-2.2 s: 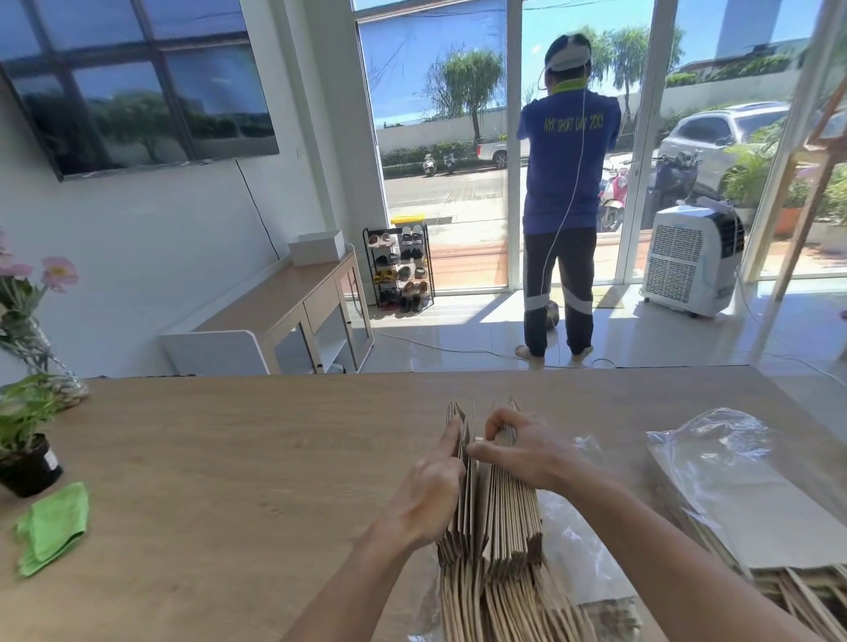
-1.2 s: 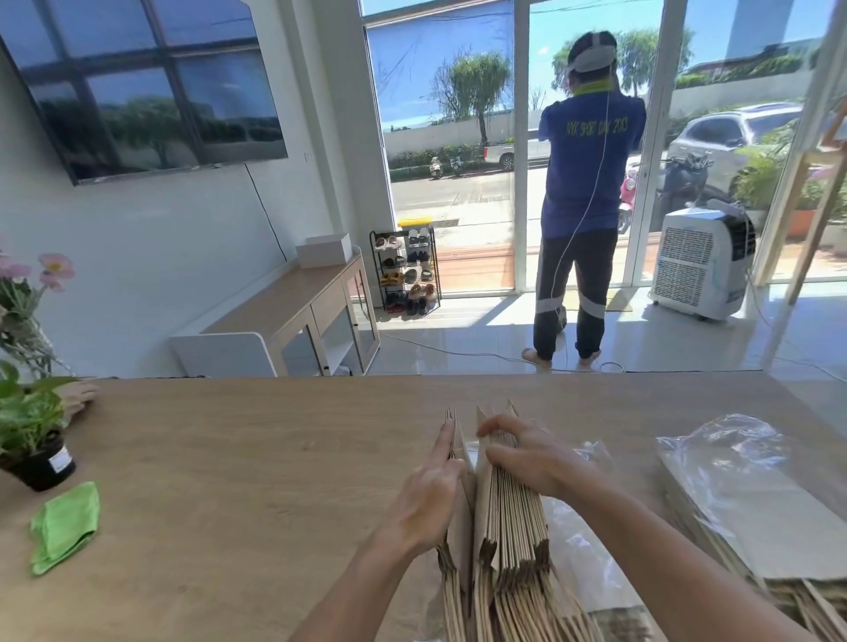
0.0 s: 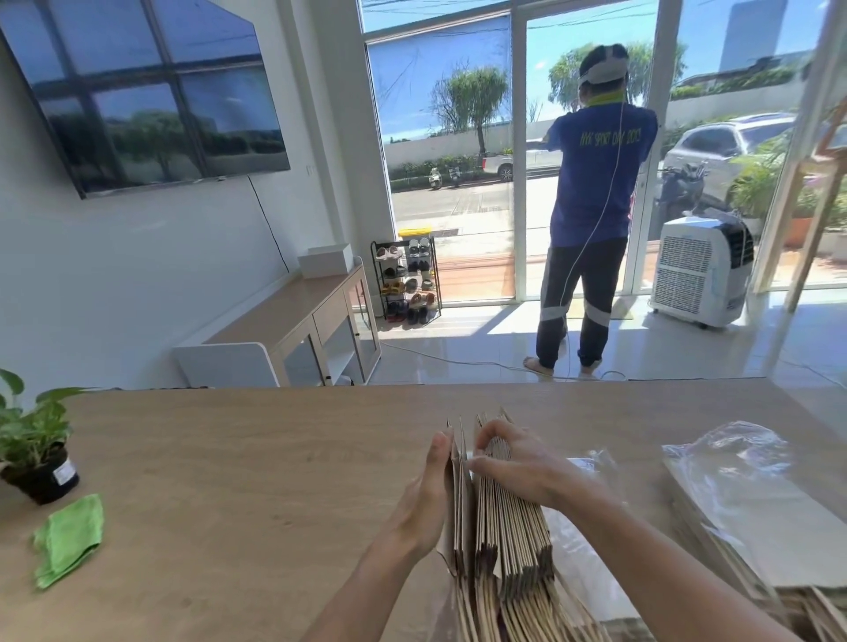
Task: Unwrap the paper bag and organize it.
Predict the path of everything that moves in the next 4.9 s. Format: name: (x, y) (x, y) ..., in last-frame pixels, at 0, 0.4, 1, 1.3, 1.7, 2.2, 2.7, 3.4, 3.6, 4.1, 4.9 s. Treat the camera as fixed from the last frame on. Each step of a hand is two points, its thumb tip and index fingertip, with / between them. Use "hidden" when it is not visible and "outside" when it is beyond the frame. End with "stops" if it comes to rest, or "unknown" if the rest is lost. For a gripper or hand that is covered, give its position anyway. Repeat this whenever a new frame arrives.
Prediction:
stack of small brown paper bags: (499, 523) (499, 523) (501, 527) (501, 524) (502, 519) (506, 522) (537, 466) (541, 475) (536, 473) (537, 478) (563, 451)
left hand: (449, 436)/(457, 426) (446, 428)/(457, 426) (440, 425)/(463, 422) (462, 472)/(457, 426) (460, 501)/(496, 407) (483, 478)/(526, 461) (481, 434)/(497, 399) (545, 492)/(506, 455) (507, 459)/(503, 445) (496, 460)/(503, 457) (508, 408)/(520, 434)
right hand: (464, 460)/(473, 449) (467, 466)/(477, 436) (451, 482)/(467, 447) (470, 465)/(496, 420) (525, 443)/(502, 457) (515, 502)/(496, 526) (567, 585)/(538, 596) (615, 418)/(570, 428) (610, 435)/(573, 434) (609, 442)/(570, 441) (644, 434)/(594, 422)

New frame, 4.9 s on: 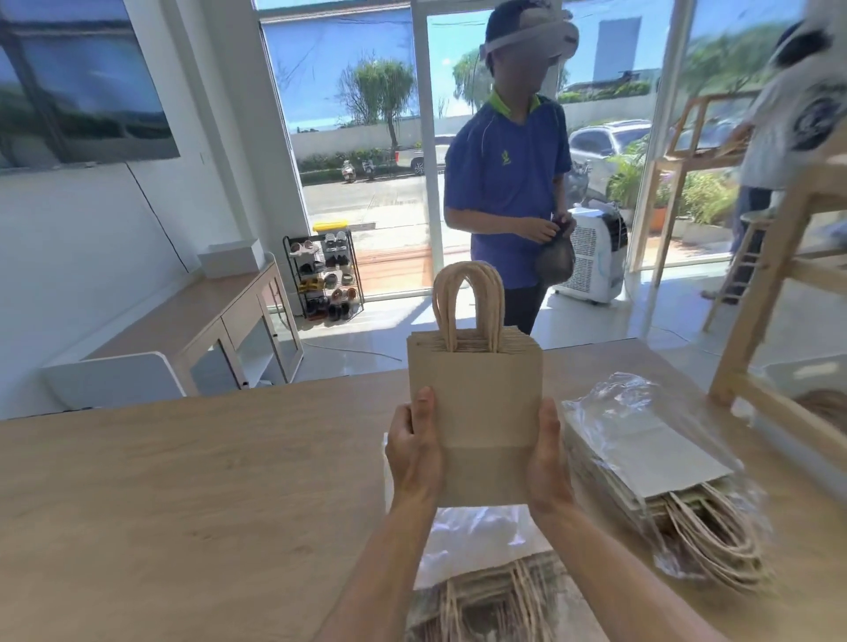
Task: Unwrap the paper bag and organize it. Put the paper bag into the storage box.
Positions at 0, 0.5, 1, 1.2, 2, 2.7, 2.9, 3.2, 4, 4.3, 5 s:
stack of small brown paper bags: (478, 413) (608, 438) outside outside outside outside outside outside outside outside outside
left hand: (426, 380)/(440, 404) (547, 377)/(555, 417) outside outside outside outside outside outside outside outside outside
right hand: (542, 388)/(503, 384) (666, 430)/(650, 427) outside unknown

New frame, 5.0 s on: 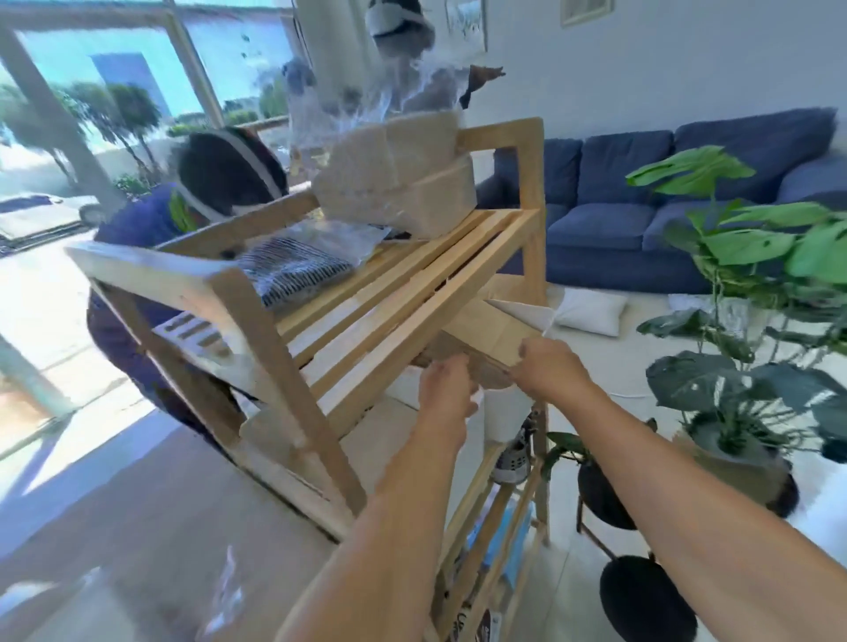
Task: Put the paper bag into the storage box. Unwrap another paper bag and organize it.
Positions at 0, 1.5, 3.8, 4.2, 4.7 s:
left hand: (464, 364)/(474, 369) outside outside unknown
right hand: (515, 369)/(522, 361) outside outside outside outside

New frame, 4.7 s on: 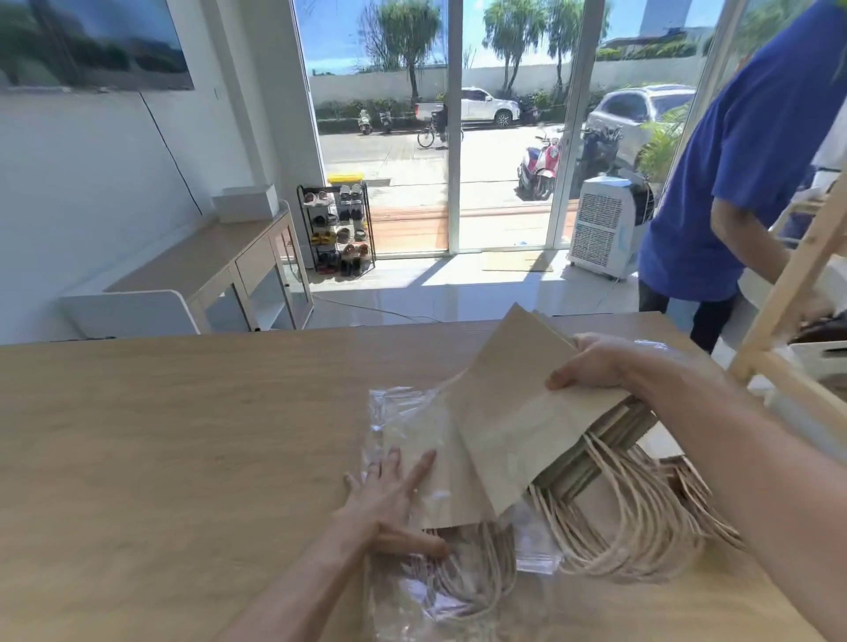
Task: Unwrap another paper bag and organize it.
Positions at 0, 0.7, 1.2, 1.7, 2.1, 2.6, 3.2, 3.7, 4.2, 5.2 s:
stack of brown paper bags: (543, 410) (502, 324) (471, 410) (478, 405) (472, 404) (465, 404) stops
clear plastic pack of paper bags: (443, 503) (419, 495) stops
left hand: (447, 547)/(429, 446) (482, 530)/(441, 452) (436, 471)/(422, 445) (448, 339)/(448, 349) (473, 353)/(425, 308) (461, 363)/(455, 326) (454, 362)/(449, 327) stops
right hand: (544, 392)/(549, 369) (499, 290)/(511, 258) (472, 371)/(479, 350) (472, 323)/(470, 371) (470, 344)/(459, 372) (479, 342)/(464, 359) (448, 339)/(468, 346) (455, 343)/(459, 339) (482, 339)/(457, 345) (463, 343)/(449, 330)

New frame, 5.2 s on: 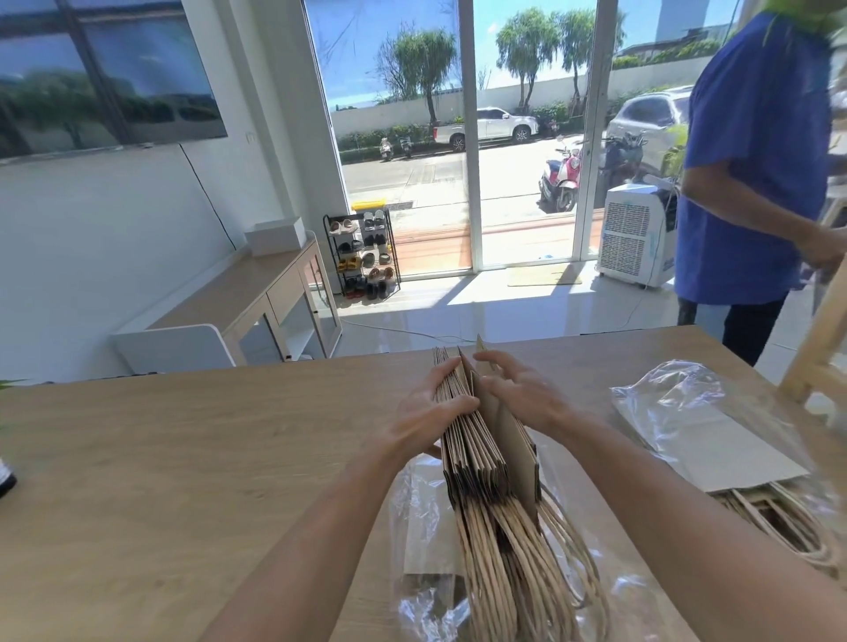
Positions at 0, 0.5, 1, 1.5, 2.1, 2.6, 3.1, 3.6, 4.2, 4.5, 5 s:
left hand: (472, 395)/(462, 355) (474, 400)/(454, 356) (490, 406)/(457, 351) (502, 406)/(468, 349) (501, 412)/(462, 353) (502, 419)/(463, 353) (493, 397)/(458, 350) (446, 380)/(459, 354) (446, 388)/(452, 356) (437, 389)/(447, 360) (435, 388)/(445, 358)
right hand: (481, 373)/(467, 359) (478, 377)/(476, 366) (460, 384)/(487, 387) (469, 383)/(500, 385) (488, 374)/(477, 375) (462, 391)/(487, 376) (493, 381)/(475, 382) (477, 383)/(479, 382) (459, 379)/(476, 386) (454, 390)/(478, 387) (470, 391)/(460, 372)

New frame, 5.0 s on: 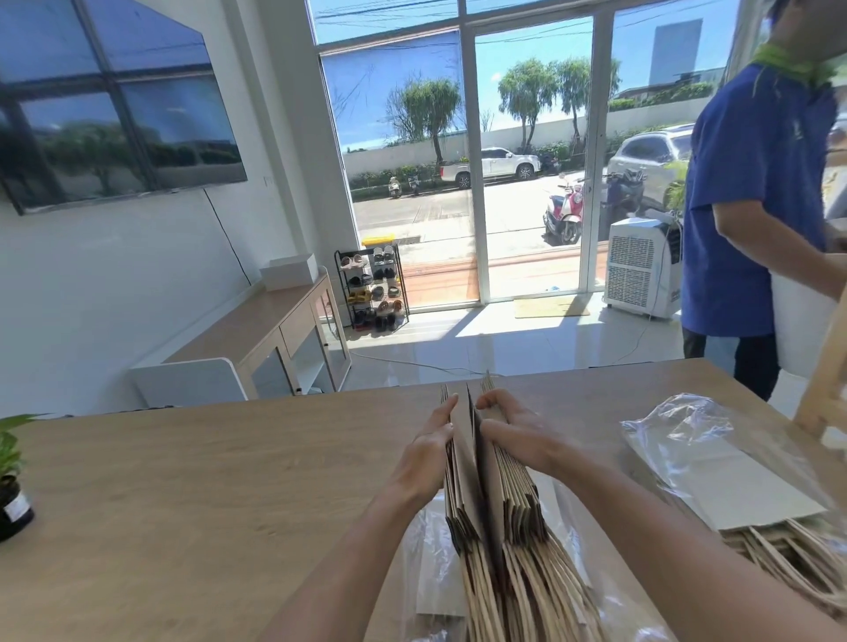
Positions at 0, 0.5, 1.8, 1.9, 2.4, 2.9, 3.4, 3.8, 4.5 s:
stack of brown paper bags: (494, 487) (499, 490) (497, 490) (500, 493) (496, 494) (489, 488) (493, 487) (512, 492) (490, 410)
left hand: (447, 422)/(456, 393) (455, 421)/(462, 392) (438, 417)/(456, 387) (439, 420)/(458, 389) (431, 390)/(467, 394) (461, 427)/(476, 387) (454, 429)/(519, 409) (492, 460)/(522, 438) (433, 414)/(432, 403)
right hand: (481, 426)/(471, 407) (463, 434)/(475, 421) (482, 424)/(461, 409) (483, 424)/(471, 425) (448, 460)/(470, 409) (470, 427)/(490, 411) (515, 490)/(503, 508) (515, 521)/(517, 537) (576, 388)/(545, 387)

